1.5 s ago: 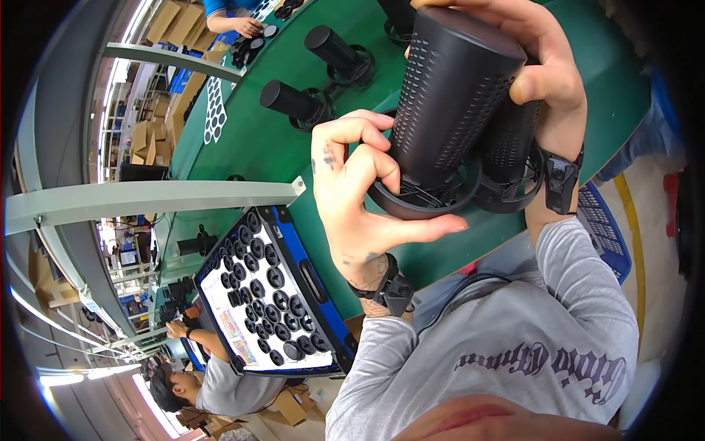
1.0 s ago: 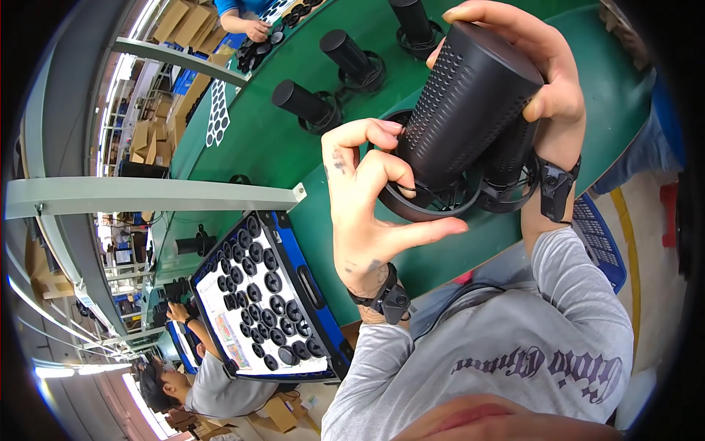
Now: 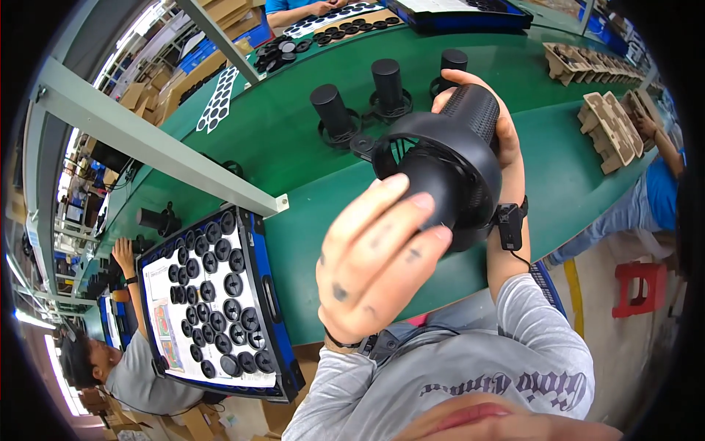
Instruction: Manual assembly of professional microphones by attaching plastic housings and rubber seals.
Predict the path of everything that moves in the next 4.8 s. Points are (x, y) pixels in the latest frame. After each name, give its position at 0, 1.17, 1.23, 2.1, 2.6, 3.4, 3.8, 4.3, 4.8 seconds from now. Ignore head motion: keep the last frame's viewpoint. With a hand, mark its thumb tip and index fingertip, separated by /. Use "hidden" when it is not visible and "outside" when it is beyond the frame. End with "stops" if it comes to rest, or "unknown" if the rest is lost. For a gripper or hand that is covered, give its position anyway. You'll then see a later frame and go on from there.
black microphone with shock mount: (443, 160) (518, 43) (518, 40) (503, 41) (533, 64) (567, 129) (538, 104) (554, 122) (553, 119)
black microphone with shock mount: (471, 234) (472, 162) (471, 161) (476, 160) (482, 187) (495, 197) (567, 150) (578, 165) (586, 159)
left hand: (435, 233)/(437, 226) (467, 218)/(401, 151) (477, 220)/(424, 154) (443, 235)/(478, 203) (468, 258)/(487, 271) (499, 287)/(504, 293) (388, 242)/(410, 222) (363, 241)/(380, 220) (358, 228)/(371, 207)
right hand: (519, 118)/(446, 74) (552, 92)/(511, 51) (550, 91)/(504, 52) (539, 78)/(497, 50) (535, 80)/(487, 64) (543, 109)/(517, 72) (571, 106)/(579, 85) (580, 112)/(587, 97) (556, 85)/(560, 72)

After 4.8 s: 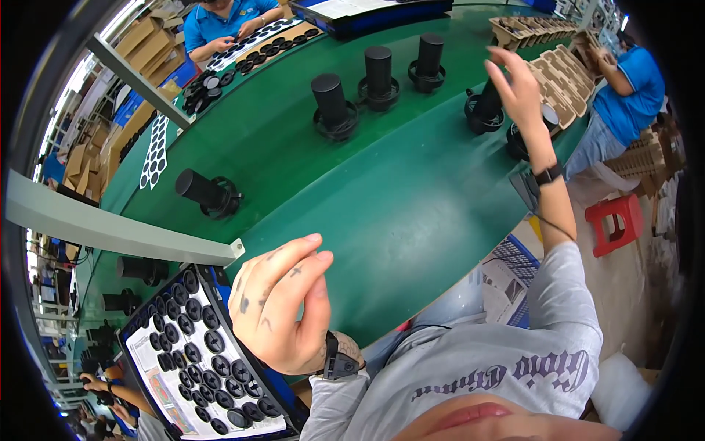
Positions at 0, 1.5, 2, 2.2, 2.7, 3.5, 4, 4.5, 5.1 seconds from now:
black microphone with shock mount: (379, 77) (386, 182) (399, 188) (408, 185) (405, 191) (378, 201) (382, 202) (389, 200) (405, 201)
black microphone with shock mount: (428, 63) (435, 258) (452, 261) (455, 267) (455, 264) (439, 248) (442, 256) (445, 255) (450, 267)
left hand: (314, 274)/(321, 254) (404, 249)/(315, 200) (424, 265)/(367, 236) (419, 268)/(401, 237) (423, 272)/(387, 244) (419, 276)/(303, 247) (390, 269)/(331, 240) (371, 281)/(418, 276) (419, 293)/(446, 298)
right hand: (489, 63)/(491, 48) (457, 113)/(401, 66) (457, 98)/(385, 82) (461, 102)/(384, 77) (450, 94)/(384, 88) (432, 90)/(379, 97) (445, 98)/(384, 99) (468, 108)/(386, 106) (461, 139)/(389, 81)

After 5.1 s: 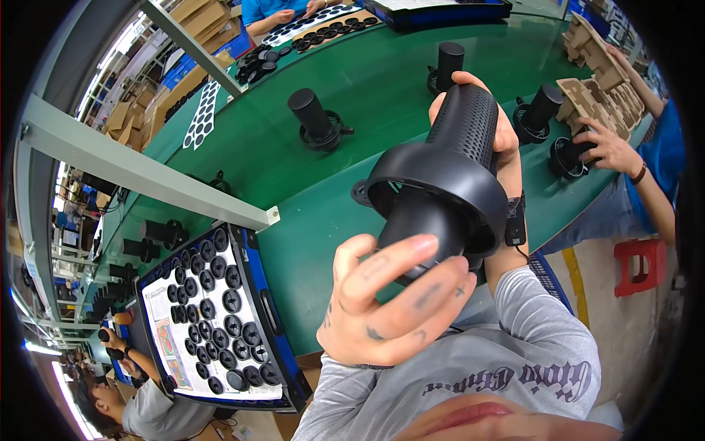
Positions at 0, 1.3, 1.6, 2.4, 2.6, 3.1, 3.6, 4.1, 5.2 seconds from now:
black microphone with shock mount: (443, 182) (478, 177) (510, 36) (507, 39) (509, 37) (514, 55) (545, 117) (563, 135) (466, 95)
black microphone with shock mount: (476, 256) (504, 239) (488, 163) (484, 158) (493, 156) (486, 178) (478, 201) (475, 174) (553, 146)
left hand: (442, 277)/(467, 284) (483, 261)/(499, 263) (455, 242)/(383, 153) (435, 243)/(473, 197) (456, 235)/(494, 228) (475, 263)/(482, 279) (493, 272)/(498, 286) (469, 280)/(467, 297) (368, 266)/(374, 262)
right hand: (502, 136)/(440, 74) (529, 146)/(513, 74) (548, 85)/(528, 50) (545, 83)/(500, 58) (544, 81)/(502, 55) (526, 73)/(481, 51) (506, 86)/(459, 48) (585, 103)/(558, 61) (567, 109)/(575, 118)

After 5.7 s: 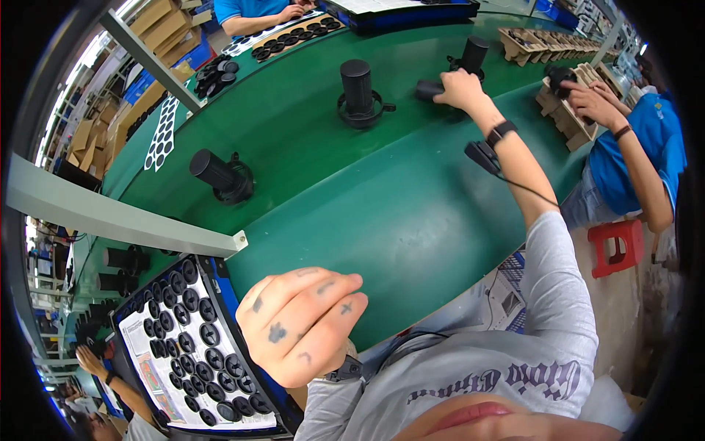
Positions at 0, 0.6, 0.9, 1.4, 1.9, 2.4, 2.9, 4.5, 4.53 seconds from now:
black microphone with shock mount: (470, 57) (470, 57) (470, 57) (475, 71) (414, 114) (428, 281) (430, 302) (467, 299) (468, 301)
black microphone with shock mount: (443, 95) (516, 119) (513, 96) hidden hidden hidden hidden hidden hidden
black microphone with shock mount: (358, 94) (358, 94) (358, 94) (358, 94) (361, 88) (282, 342) (370, 227) (414, 219) (414, 221)
left hand: (346, 302)/(354, 296) (338, 312)/(343, 300) (339, 302)/(348, 292) (343, 274)/(340, 270) (353, 313)/(352, 291) (349, 295)/(243, 210) (395, 307)/(306, 252) (419, 320)/(445, 315) (416, 321)/(443, 315)
right hand: (444, 95)/(448, 81) (514, 106)/(547, 100) (454, 55)/(462, 34) (470, 43)/(482, 38) (393, 79)/(364, 57) (466, 141)/(454, 83) (450, 148)/(388, 55) (497, 178)/(451, 83) (498, 179)/(449, 81)

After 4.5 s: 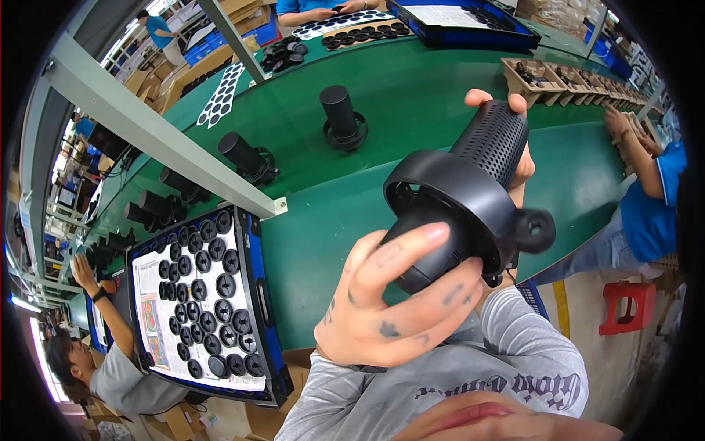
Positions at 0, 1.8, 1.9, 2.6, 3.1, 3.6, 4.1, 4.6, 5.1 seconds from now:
black microphone with shock mount: (498, 268) (466, 175) (468, 174) (458, 178) (447, 176) (434, 176) (460, 182) (484, 189) (485, 195)
black microphone with shock mount: (463, 193) (516, 49) (517, 50) (496, 51) (491, 53) (487, 55) (495, 53) (505, 56) (509, 60)
left hand: (443, 296)/(469, 289) (446, 243)/(414, 179) (446, 243)/(415, 178) (452, 240)/(401, 192) (432, 218)/(389, 208) (390, 189)/(372, 218) (443, 243)/(408, 185) (438, 271)/(481, 233) (458, 274)/(505, 277)
right hand: (534, 183)/(505, 95) (559, 113)/(518, 75) (560, 113)/(518, 74) (541, 96)/(494, 69) (541, 96)/(495, 73) (540, 99)/(496, 73) (543, 98)/(501, 76) (549, 98)/(507, 78) (547, 99)/(507, 77)

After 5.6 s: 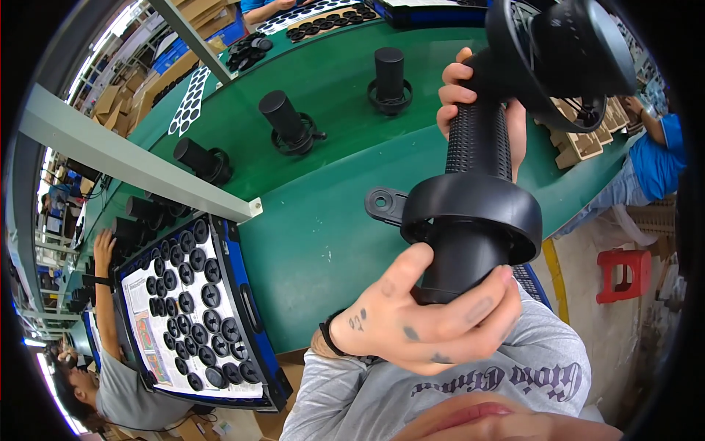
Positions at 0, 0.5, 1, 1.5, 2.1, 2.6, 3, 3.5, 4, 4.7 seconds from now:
black microphone with shock mount: (474, 201) (479, 196) (524, 173) (536, 181) (531, 174) stops
black microphone with shock mount: (545, 57) (567, 68) (484, 127) (491, 116) stops
black microphone with shock mount: (389, 79) (389, 79) (389, 79) (389, 79) (420, 80) (378, 124) (373, 177) (419, 269) (432, 273) (443, 273)
black microphone with shock mount: (286, 122) (286, 122) (286, 122) (286, 122) (286, 122) (286, 122) (289, 126) (344, 195) (358, 193) (387, 188)
left hand: (485, 294)/(492, 295) (475, 298)/(474, 305) (383, 313)/(388, 288) (360, 312)/(364, 288) (300, 317)/(298, 305) (298, 318)/(293, 302) (230, 221)/(206, 196) (377, 272)/(278, 198) (400, 271)/(291, 207) (377, 280)/(403, 262)
right hand: (520, 75)/(473, 55) (540, 92)/(498, 53) (486, 116)/(489, 87) (575, 148)/(567, 137) (403, 48)/(420, 33) (346, 95)/(307, 61) (373, 112)/(356, 71) (469, 138)/(417, 52) (471, 123)/(408, 54) (484, 129)/(415, 55)

